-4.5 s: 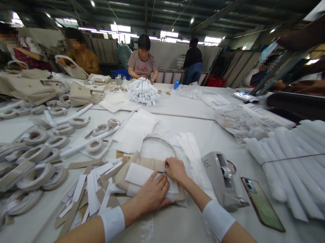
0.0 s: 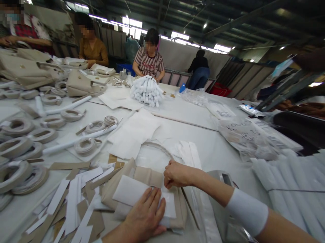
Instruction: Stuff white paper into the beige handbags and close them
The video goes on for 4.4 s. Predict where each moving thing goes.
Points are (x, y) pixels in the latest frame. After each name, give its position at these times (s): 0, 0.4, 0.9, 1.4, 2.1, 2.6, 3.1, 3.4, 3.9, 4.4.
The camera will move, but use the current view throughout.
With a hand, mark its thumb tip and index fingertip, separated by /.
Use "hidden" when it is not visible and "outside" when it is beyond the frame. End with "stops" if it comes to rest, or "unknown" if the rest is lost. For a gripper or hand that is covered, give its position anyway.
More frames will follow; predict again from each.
beige handbag: (145, 194) (146, 192) (146, 191) (145, 192) (146, 193) (146, 194) (146, 191) (144, 194) (144, 193) (146, 184)
left hand: (166, 230)/(165, 200) (166, 227)/(164, 199) (167, 225)/(164, 198) (166, 226)/(165, 198) (167, 230)/(165, 202) (167, 232)/(165, 201) (167, 223)/(164, 196) (164, 218)/(167, 196) (134, 214)/(140, 187) (133, 190)/(142, 185)
right hand: (170, 184)/(172, 189) (166, 180)/(167, 181) (164, 179)/(164, 176) (164, 178)/(167, 179) (163, 191)/(168, 186) (162, 191)/(168, 187) (171, 175)/(168, 166) (156, 201)/(156, 185) (152, 192)/(152, 182) (142, 159)/(147, 152)

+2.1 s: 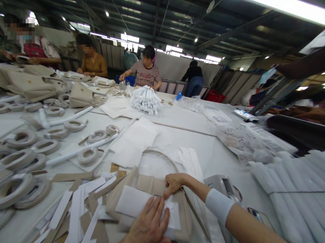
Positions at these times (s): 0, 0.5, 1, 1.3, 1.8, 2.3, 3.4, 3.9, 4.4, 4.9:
beige handbag: (149, 202) (149, 203) (148, 200) (147, 203) (147, 201) (149, 192) (144, 200) (148, 201) (148, 201) (156, 215)
folded white paper pad: (146, 205) (146, 205) (145, 202) (143, 203) (146, 204) hidden (147, 205) (144, 203) (146, 201) (154, 218)
translucent wrapping strip: hidden hidden hidden hidden hidden (149, 174) (146, 171) (143, 203) outside hidden
left hand: (171, 240)/(168, 210) (171, 242)/(168, 209) (171, 232)/(167, 204) (167, 228)/(170, 203) (137, 224)/(143, 195) (135, 199)/(145, 193) (139, 223)/(142, 193) (138, 213)/(141, 196) (111, 218)/(139, 194) outside/(147, 210)
right hand: (166, 198)/(171, 194) (164, 199)/(170, 195) (173, 182)/(169, 173) (159, 209)/(158, 192) (155, 200)/(154, 190) (144, 167)/(148, 160) (144, 160)/(145, 165) (138, 239)/(139, 191) (160, 226)/(151, 200) outside/(161, 216)

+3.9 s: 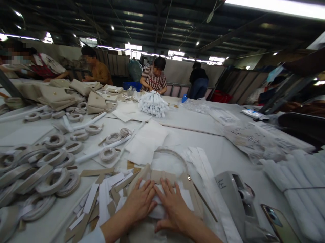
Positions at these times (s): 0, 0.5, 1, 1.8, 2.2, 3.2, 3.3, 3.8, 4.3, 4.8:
beige handbag: (164, 194) (163, 195) (171, 206) (176, 208) (172, 206) (172, 204) (173, 205) (171, 205) stops
folded white paper pad: (160, 196) (162, 195) (170, 209) (183, 213) (177, 209) (169, 210) (172, 209) (173, 209) (173, 209) (170, 209)
translucent wrapping strip: (159, 196) (159, 237) hidden hidden hidden (160, 189) (161, 175) (156, 179) (155, 180) (166, 178)
left hand: (156, 204)/(157, 189) (132, 209)/(155, 188) (141, 232)/(163, 201) (157, 234)/(161, 202) (156, 169)/(152, 172) (163, 242)/(163, 199) (164, 242)/(163, 200) (164, 239)/(162, 200) stops
right hand: (157, 226)/(155, 185) (176, 218)/(166, 194) (194, 234)/(177, 207) (159, 198)/(156, 186) (157, 198)/(156, 185) (167, 186)/(164, 176) (166, 173)/(166, 168) (156, 171)/(157, 171) (151, 165)/(151, 168) (161, 178)/(159, 181)

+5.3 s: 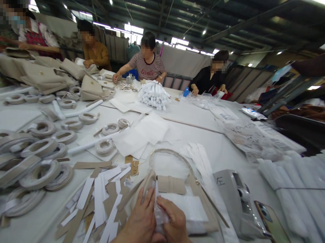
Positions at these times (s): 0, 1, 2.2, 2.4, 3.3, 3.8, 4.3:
beige handbag: (172, 202) (172, 200) (170, 197) (169, 197) (170, 205) (168, 197) (167, 196)
folded white paper pad: (180, 207) (179, 205) (179, 200) (178, 198) (182, 206) (169, 201) (169, 199)
translucent wrapping strip: (159, 206) (161, 193) (160, 192) (159, 190) (161, 191) (150, 167) (145, 165)
left hand: (160, 234)/(161, 200) (160, 166)/(156, 169) unknown
right hand: (166, 213)/(157, 203) (169, 207)/(161, 198) (167, 204)/(163, 199) (166, 201)/(162, 195) (166, 193)/(162, 190) (150, 149)/(150, 153) (140, 151)/(143, 154)

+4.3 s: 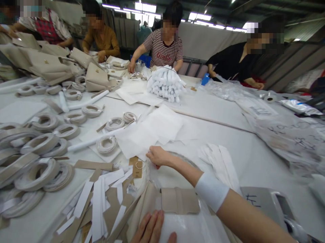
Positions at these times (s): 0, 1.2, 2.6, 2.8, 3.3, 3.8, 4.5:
beige handbag: (179, 223) (183, 238) (185, 231) (181, 235) (181, 234) (182, 235) (176, 235)
folded white paper pad: (182, 229) outside (192, 236) (187, 239) (187, 239) (190, 239) (179, 239)
translucent wrapping strip: (151, 172) outside outside outside outside outside (160, 220)
left hand: (168, 236)/(176, 228) outside/(159, 235) outside/(174, 229) outside/(166, 234) outside/(160, 239) outside/(160, 236) outside/(162, 234)
right hand: (146, 154)/(150, 157) outside outside outside outside outside (166, 201)/(167, 203)

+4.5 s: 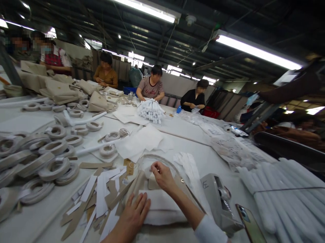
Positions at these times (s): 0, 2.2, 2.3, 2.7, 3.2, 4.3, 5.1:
folded white paper pad: (160, 200) (168, 202) (168, 203) (166, 201) (163, 200) (161, 205) (161, 204)
translucent wrapping strip: (150, 177) (150, 196) (150, 196) (144, 204) outside outside (144, 196)
left hand: (144, 208)/(150, 200) (144, 212)/(150, 206) (143, 213)/(149, 206) (143, 214)/(150, 201) (144, 215)/(148, 204) (138, 223)/(146, 220) (140, 205)/(141, 199)

